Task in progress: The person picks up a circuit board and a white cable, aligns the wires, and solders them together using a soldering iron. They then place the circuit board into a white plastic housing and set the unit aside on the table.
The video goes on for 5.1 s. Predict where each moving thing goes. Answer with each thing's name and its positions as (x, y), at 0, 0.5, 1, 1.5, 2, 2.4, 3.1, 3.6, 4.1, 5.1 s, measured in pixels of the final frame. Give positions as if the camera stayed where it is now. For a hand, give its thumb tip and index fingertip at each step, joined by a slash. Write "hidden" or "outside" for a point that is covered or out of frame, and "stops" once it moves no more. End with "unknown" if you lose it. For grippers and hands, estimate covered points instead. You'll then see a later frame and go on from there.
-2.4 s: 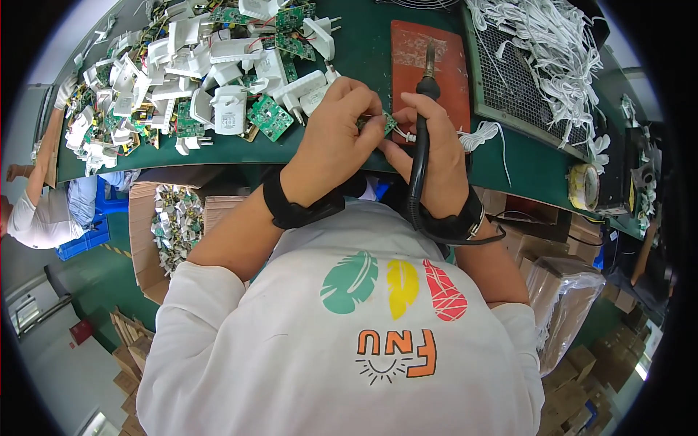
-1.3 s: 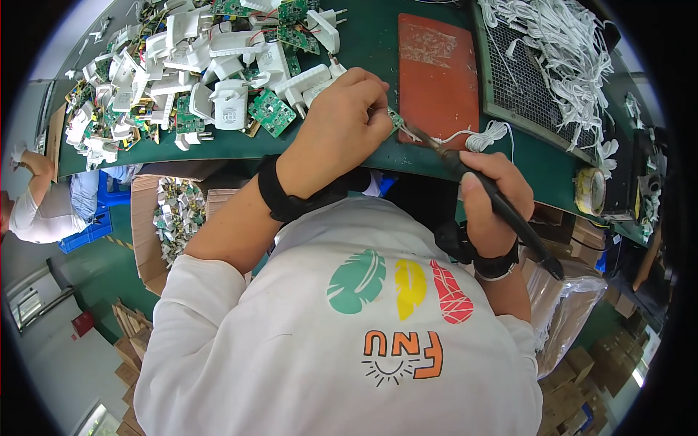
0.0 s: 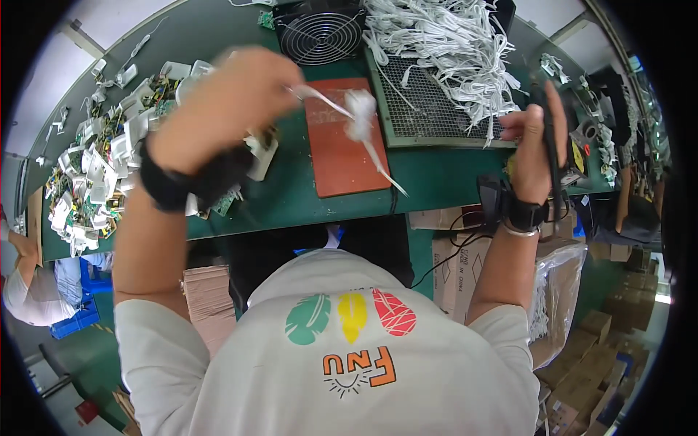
black soldering iron: (545, 125) (478, 88) (530, 139) (385, 152) (353, 142) (392, 125) (387, 124) (384, 121) (344, 158) (397, 199)
bundled white cable: hidden hidden (465, 102) (407, 134) (409, 144) (366, 154) (352, 149) (345, 147) (406, 180) (381, 203)
circuit board with white plug: (262, 156) (262, 156) (252, 162) (277, 180) (239, 183) (306, 153) (322, 152) (323, 152) (292, 180) (307, 182)
left hand: (284, 95)/(281, 85) (213, 40)/(206, 49) (239, 164)/(234, 160) (239, 184)/(247, 175) (287, 187)/(288, 177) (300, 166)/(298, 154) (315, 166)/(316, 149) (315, 168)/(315, 149) (291, 209)/(298, 186) (295, 181)/(292, 179)
right hand: (524, 104)/(535, 87) (480, 82)/(469, 61) (473, 130)/(500, 110) (379, 186)/(367, 162) (339, 167)/(336, 138) (353, 157)/(370, 115) (351, 148)/(369, 109) (346, 148)/(363, 112) (332, 183)/(326, 152) (378, 194)/(379, 175)

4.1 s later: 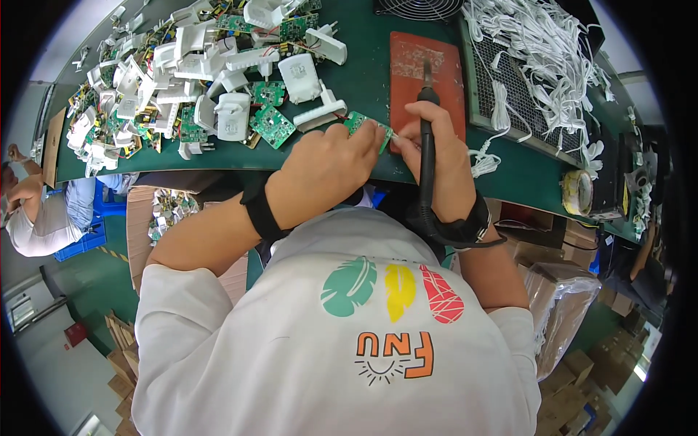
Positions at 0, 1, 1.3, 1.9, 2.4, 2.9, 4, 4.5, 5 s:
black soldering iron: (426, 120) (476, 178) (470, 178) (471, 174) (468, 174) (556, 171) (514, 108) (464, 123) (445, 118)
bundled white cable: (483, 162) (453, 177) (453, 183) (452, 177) (447, 166) (476, 174) hidden hidden hidden
bundled white cable: hidden hidden hidden hidden hidden hidden (495, 120) (488, 128) (483, 133)
circuit board with white plug: (362, 126) (378, 133) (379, 133) (381, 134) (382, 134) (328, 112) outside hidden hidden
circuit board with white plug: hidden hidden hidden hidden hidden hidden hidden (389, 70) (381, 118)
circuit board with white plug: hidden hidden hidden hidden hidden hidden hidden (369, 97) (358, 88)
left hand: (356, 156)/(371, 134) (370, 128)/(366, 125) (372, 125)/(368, 123) (378, 128)/(374, 124) (380, 126)/(377, 121) (390, 132)/(391, 122) (328, 35)/(329, 32) (358, 41)/(350, 31) (323, 128)/(324, 114)
right hand: (406, 141)/(411, 108) (457, 167)/(463, 148) (454, 170)/(459, 158) (458, 167)/(459, 156) (454, 170)/(452, 158) (562, 180)/(564, 160) (505, 135)/(502, 102) (449, 150)/(448, 116) (418, 136)/(429, 104)

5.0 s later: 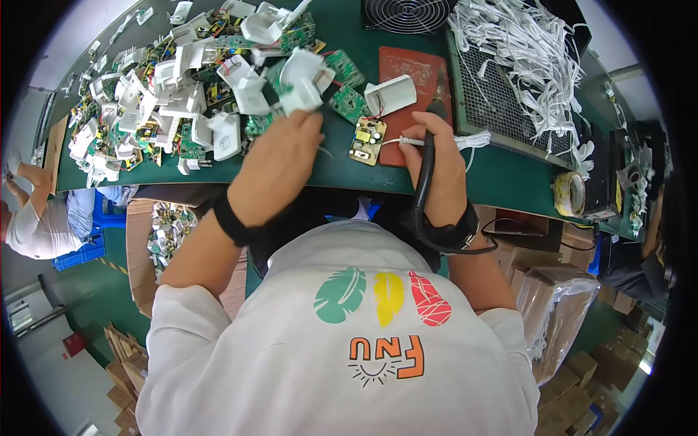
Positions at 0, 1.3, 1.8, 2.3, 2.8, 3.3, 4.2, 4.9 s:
black soldering iron: (432, 129) (469, 121) (489, 120) (484, 117) (479, 116) (478, 118) (397, 138) (456, 186)
bundled white cable: (469, 141) (444, 142) (455, 141) (455, 143) (451, 137) (450, 137) (454, 167) (434, 157)
circuit board with white plug: (371, 131) (338, 126) (400, 119) (401, 124) (396, 124) (398, 126) (362, 151) (363, 151)
circuit board with white plug: (347, 102) (326, 89) stops
circuit board with white plug: (341, 69) (348, 55) stops
left hand: (315, 142)/(316, 129) (324, 145)/(343, 132) (392, 141)/(388, 112) (392, 145)/(386, 117) (388, 149)/(384, 120) (385, 147)/(386, 121) (351, 160)/(352, 148) (358, 142)/(355, 139)
right hand: (407, 147)/(415, 115) (430, 136)/(456, 102) (441, 133)/(480, 101) (437, 129)/(473, 98) (427, 128)/(465, 95) (426, 127)/(466, 96) (375, 169)/(380, 124) (442, 183)/(441, 165)

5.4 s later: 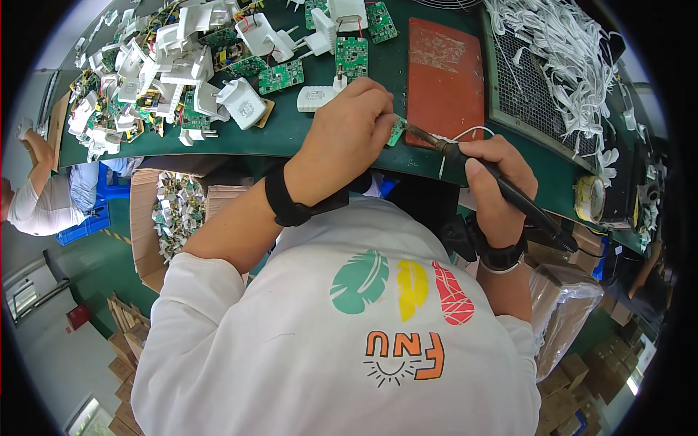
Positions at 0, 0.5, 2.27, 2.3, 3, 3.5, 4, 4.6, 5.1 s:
black soldering iron: (482, 169) (485, 170) (594, 134) (599, 135) (501, 104) (503, 101) (515, 101) (508, 98) (444, 116)
bundled white cable: hidden hidden (569, 116) (568, 114) (466, 122) (467, 117) (476, 116) (471, 119) (494, 150)
circuit board with white plug: (390, 129) (390, 130) outside outside hidden hidden hidden hidden hidden
circuit board with white plug: (351, 54) (351, 54) (351, 35) (355, 37) (416, 94) (421, 97) (427, 95) (426, 91) (381, 118)
left hand: (389, 119)/(385, 115) (396, 121)/(392, 115) (354, 84)/(366, 73) (360, 92)/(373, 79) (400, 106)/(400, 91) (409, 108)/(408, 94) (412, 103)/(411, 90) (406, 107)/(412, 87) (367, 143)/(372, 129)
right hand: (469, 167)/(468, 152) (472, 164)/(470, 148) (576, 124)/(586, 100) (578, 121)/(595, 100) (451, 115)/(487, 73) (455, 111)/(493, 73) (454, 102)/(502, 71) (447, 102)/(491, 74) (405, 147)/(424, 97)

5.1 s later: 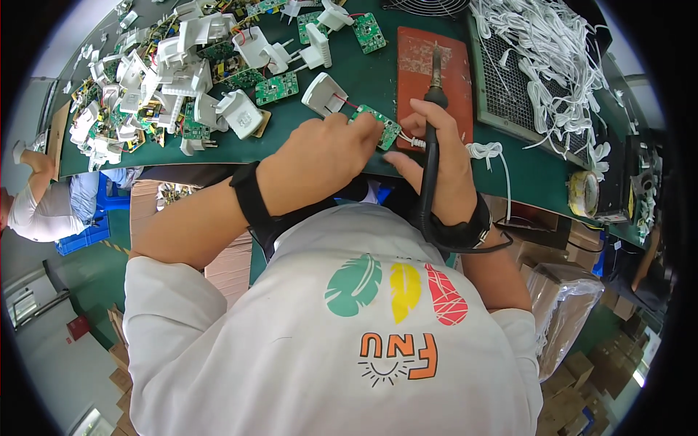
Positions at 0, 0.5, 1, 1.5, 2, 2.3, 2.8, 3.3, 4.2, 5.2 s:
black soldering iron: (433, 120) (443, 125) (473, 174) (481, 174) (472, 174) (554, 161) (596, 166) (615, 156) (601, 162) (532, 115)
bundled white cable: (483, 150) (489, 152) (492, 150) (488, 151) (493, 151) (484, 155) outside outside hidden hidden
bundled white cable: hidden hidden hidden hidden hidden hidden hidden hidden (569, 127) (508, 93)
circuit board with white plug: (373, 124) (385, 133) (389, 130) (388, 132) (387, 137) (352, 104) outside outside outside hidden
circuit board with white plug: hidden hidden hidden hidden hidden hidden hidden hidden outside (381, 105)
left hand: (360, 149)/(364, 136) (388, 126)/(379, 119) (386, 126)/(380, 122) (385, 123)/(379, 117) (390, 125)/(386, 121) (407, 135)/(406, 135) outside outside (301, 17)/(315, 7) (356, 137)/(376, 119)
right hand: (397, 152)/(412, 102) (412, 151)/(433, 101) (462, 172)/(462, 155) (468, 173)/(468, 155) (463, 173)/(459, 154) (552, 159)/(561, 144) (591, 165)/(602, 159) (609, 150)/(619, 139) (577, 137)/(598, 117) (528, 125)/(535, 98)

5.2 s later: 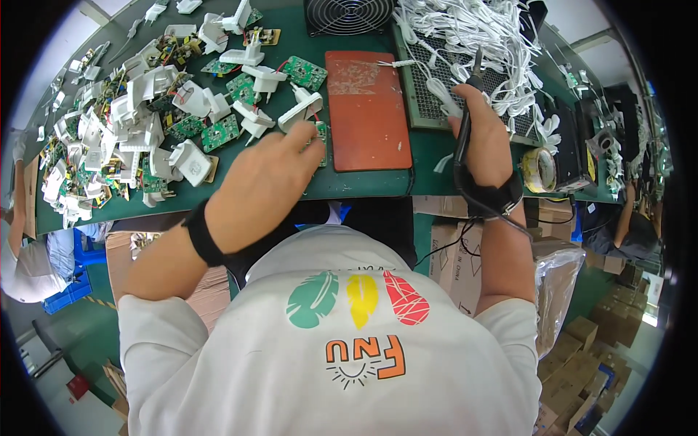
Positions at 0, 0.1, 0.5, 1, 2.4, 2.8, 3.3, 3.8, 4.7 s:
black soldering iron: (469, 109) (478, 125) (445, 120) (399, 126) (435, 116) (417, 116) (423, 118) (426, 113) (373, 133)
bundled white cable: (442, 94) (449, 98) (417, 136) (440, 166) (397, 136) (387, 130) (383, 129) (380, 123) (419, 147)
circuit board with white plug: (316, 133) (315, 138) (313, 145) (307, 154) (346, 121) (356, 133) (351, 132) (354, 138) (316, 145)
left hand: (299, 167)/(313, 148) (293, 178)/(309, 152) (287, 171)/(307, 144) (292, 183)/(317, 156) (331, 132)/(339, 116) (339, 147)/(345, 128) (337, 139)/(341, 125) (345, 150)/(346, 136) (314, 174)/(319, 162)
right hand: (467, 120)/(469, 92) (470, 121)/(468, 92) (446, 141)/(430, 114) (384, 141)/(386, 112) (400, 131)/(416, 99) (383, 126)/(401, 91) (385, 128)/(403, 95) (381, 125)/(409, 94) (351, 154)/(356, 119)

